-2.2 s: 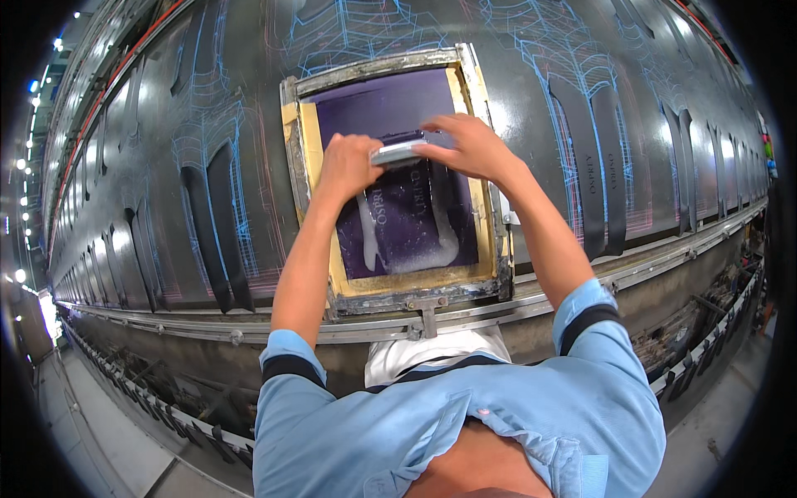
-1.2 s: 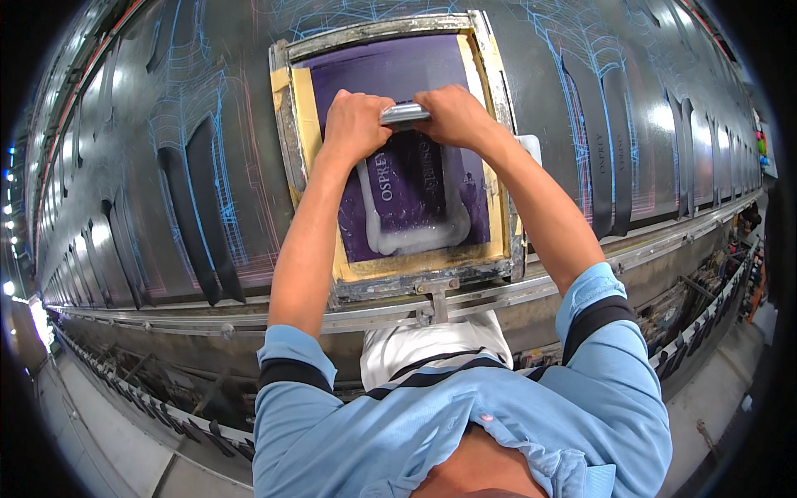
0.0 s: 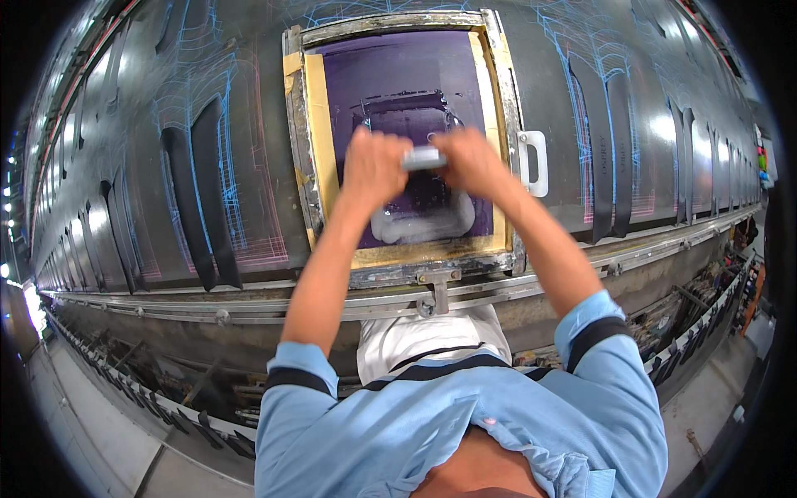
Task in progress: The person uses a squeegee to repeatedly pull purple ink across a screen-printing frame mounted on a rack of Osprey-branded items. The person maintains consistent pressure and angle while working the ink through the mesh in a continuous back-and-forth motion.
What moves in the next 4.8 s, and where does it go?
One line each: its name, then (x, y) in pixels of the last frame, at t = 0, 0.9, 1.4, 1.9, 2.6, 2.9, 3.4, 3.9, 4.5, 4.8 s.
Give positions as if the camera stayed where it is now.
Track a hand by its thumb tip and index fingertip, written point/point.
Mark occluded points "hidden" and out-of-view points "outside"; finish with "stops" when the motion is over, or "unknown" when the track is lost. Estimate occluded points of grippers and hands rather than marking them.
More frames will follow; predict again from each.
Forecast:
metal-handled squeegee: (421, 158) (411, 177) (429, 241) (388, 212) (411, 138) (412, 152) (406, 103) (422, 220) (406, 97) (418, 155)
left hand: (400, 165)/(404, 162) (388, 191)/(402, 172) (409, 256)/(425, 242) (389, 231)/(377, 232) (394, 151)/(395, 138) (396, 158)/(397, 149) (390, 117)/(389, 107) (405, 228)/(411, 216) (391, 110)/(389, 99) (399, 166)/(401, 158)
right hand: (439, 167)/(440, 157) (523, 123)/(528, 127) (538, 113)/(537, 120) (516, 120)/(513, 123) (456, 120)/(458, 103) (434, 155)/(436, 145) (424, 110)/(431, 102) (443, 225)/(442, 213) (426, 107)/(431, 97) (439, 162)/(439, 153)

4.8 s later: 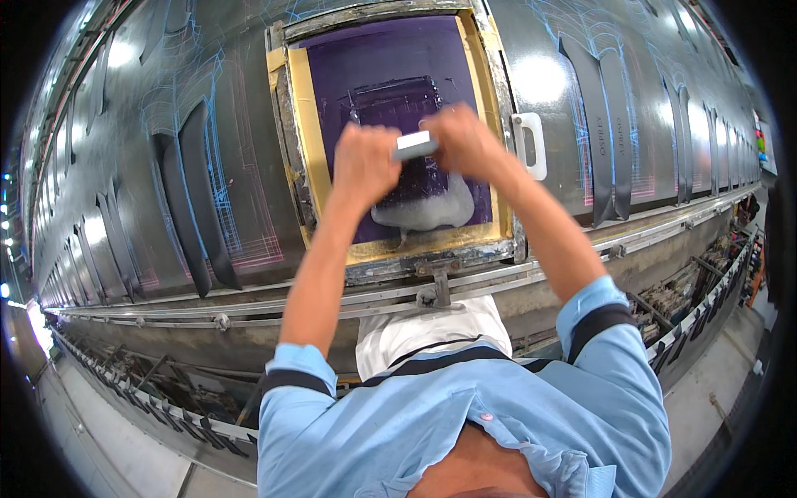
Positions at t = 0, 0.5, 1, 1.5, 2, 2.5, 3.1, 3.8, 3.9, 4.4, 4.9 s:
metal-handled squeegee: (412, 146) (428, 210) (343, 228) (229, 285) (195, 189) (211, 236) (186, 161) (188, 173) (186, 158) (215, 247) (218, 289)
screen-printing frame with purple mesh: (395, 133) (404, 128) (322, 138) (216, 176) (205, 189) stops
left hand: (393, 158)/(394, 150) (409, 224)/(413, 205) (326, 242)/(329, 226) (223, 294)/(219, 286) (187, 199)/(184, 191) (197, 243)/(201, 233) (175, 171)/(180, 165) (179, 181)/(179, 180) (178, 169)/(178, 168) (203, 247)/(204, 243) (214, 293)/(212, 286)
right hand: (434, 151)/(434, 142) (526, 105)/(532, 105) (446, 101)/(452, 107) (271, 146)/(282, 147) (190, 181)/(206, 165) (229, 232)/(221, 227) (203, 163)/(201, 156) (203, 175)/(202, 168) (201, 161)/(199, 154) (226, 246)/(222, 236) (221, 303)/(216, 272)

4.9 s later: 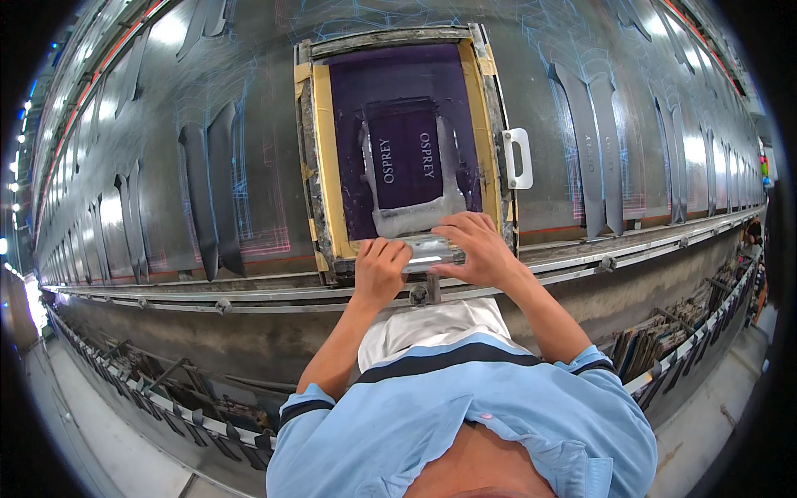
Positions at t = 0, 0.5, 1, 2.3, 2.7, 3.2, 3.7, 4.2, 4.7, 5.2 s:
metal-handled squeegee: (425, 253) (412, 143) (402, 103) (416, 240) (407, 129) (422, 227) (401, 225) (434, 219) (399, 105) (417, 197)
screen-printing frame with purple mesh: (403, 147) (403, 147) (403, 147) (403, 139) (400, 137) (407, 135) (417, 136) (405, 145) stops
left hand: (399, 263)/(408, 251) (395, 157)/(397, 146) (389, 112)/(389, 107) (399, 251)/(409, 239) (386, 138)/(395, 128) (406, 241)/(414, 226) (381, 224)/(393, 216) (423, 202)/(439, 204) (390, 112)/(384, 105) (396, 199)/(400, 195)
right hand: (437, 267)/(438, 229) (433, 163)/(431, 120) (427, 113)/(424, 104) (517, 122)/(522, 131) (514, 119)/(519, 128) (514, 120)/(516, 122) (507, 116)/(510, 122) (506, 130)/(513, 127) (416, 113)/(424, 104) (440, 202)/(439, 192)

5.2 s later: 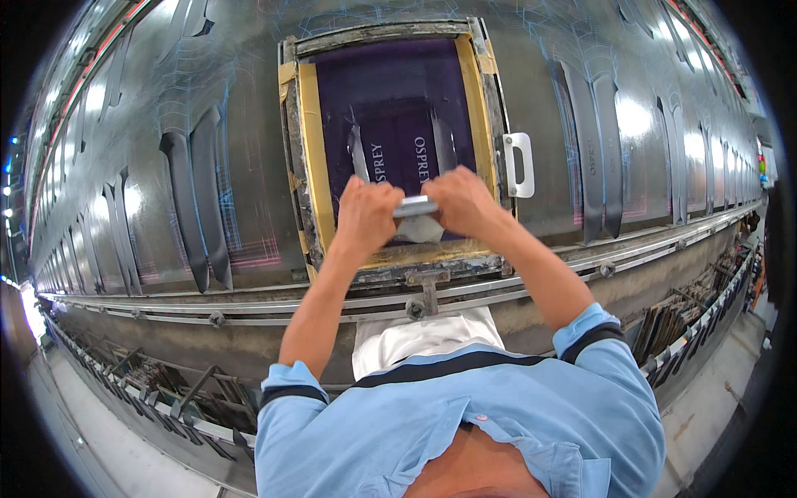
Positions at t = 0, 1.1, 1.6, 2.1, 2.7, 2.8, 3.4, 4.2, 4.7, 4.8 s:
metal-handled squeegee: (412, 207) (408, 146) (399, 107) (423, 227) (401, 167) (399, 154) (431, 242) (408, 191) (397, 111) (401, 151)
left hand: (391, 210)/(395, 205) (387, 152)/(390, 145) (378, 116)/(385, 110) (403, 241)/(407, 227) (386, 187)/(392, 174) (384, 168)/(389, 156) (413, 254)/(422, 238) (402, 200)/(398, 191) (387, 124)/(384, 116) (385, 160)/(389, 153)
right hand: (437, 211)/(436, 201) (428, 150)/(428, 144) (419, 116)/(419, 108) (497, 124)/(514, 109) (512, 123)/(518, 133) (512, 123)/(518, 134) (518, 119)/(526, 130) (503, 127)/(511, 134) (418, 124)/(420, 115) (427, 156)/(424, 149)

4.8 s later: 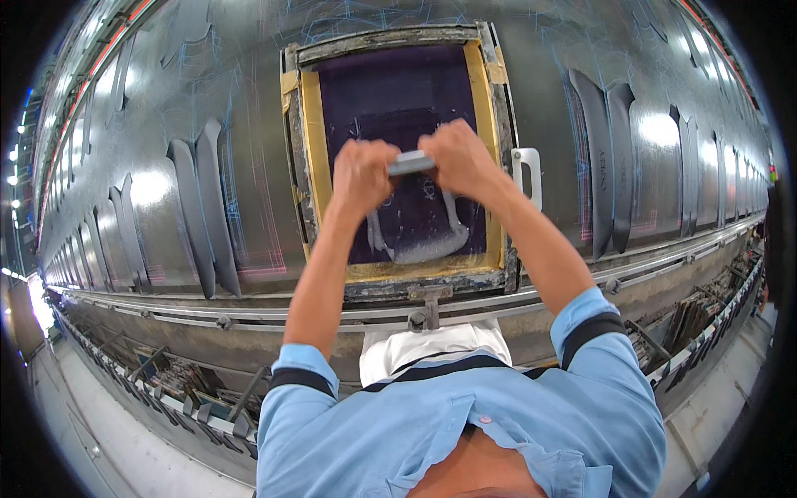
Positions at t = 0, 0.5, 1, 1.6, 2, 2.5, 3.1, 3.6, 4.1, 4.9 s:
metal-handled squeegee: (408, 163) (408, 121) (423, 240) (408, 110) (420, 212) (425, 273) (404, 141) (417, 248) (415, 245) (413, 218)
left hand: (392, 172)/(397, 166) (391, 135)/(391, 129) (404, 236)/(408, 230) (395, 121)/(391, 112) (404, 211)/(406, 207) (401, 279)/(412, 268) (384, 153)/(392, 142) (396, 259)/(407, 246) (402, 254)/(404, 246) (391, 219)/(398, 211)
right hand: (436, 168)/(433, 161) (436, 130)/(431, 124) (446, 231)/(443, 225) (428, 119)/(432, 110) (443, 209)/(442, 203) (527, 135)/(534, 136) (531, 135)/(533, 147) (528, 135)/(525, 140) (516, 126)/(517, 132) (440, 214)/(433, 206)

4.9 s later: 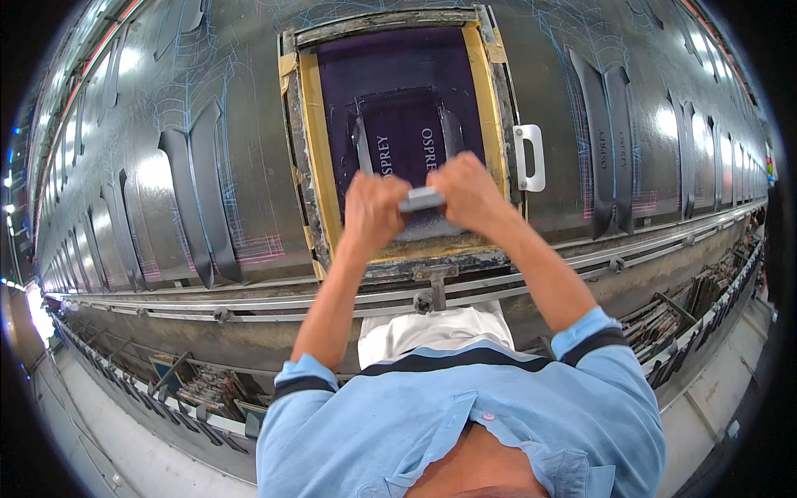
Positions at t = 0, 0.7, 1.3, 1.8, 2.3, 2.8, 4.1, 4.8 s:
metal-handled squeegee: (420, 199) (416, 170) (401, 87) (426, 210) (428, 216) (223, 248) (218, 237) (204, 180)
screen-printing frame with purple mesh: (398, 141) (398, 141) (398, 141) (398, 141) (406, 138) (215, 182) (175, 199) (175, 199)
left hand: (398, 200)/(406, 192) (402, 180)/(400, 170) (387, 100)/(386, 88) (408, 213)/(410, 202) (398, 221)/(405, 210) (221, 257)/(217, 250) (208, 239)/(207, 229) (199, 192)/(195, 190)
right hand: (445, 195)/(439, 187) (440, 171)/(438, 165) (435, 92)/(426, 87) (439, 215)/(439, 198) (529, 108)/(535, 116) (287, 141)/(300, 144) (230, 229)/(227, 226) (223, 183)/(220, 178)

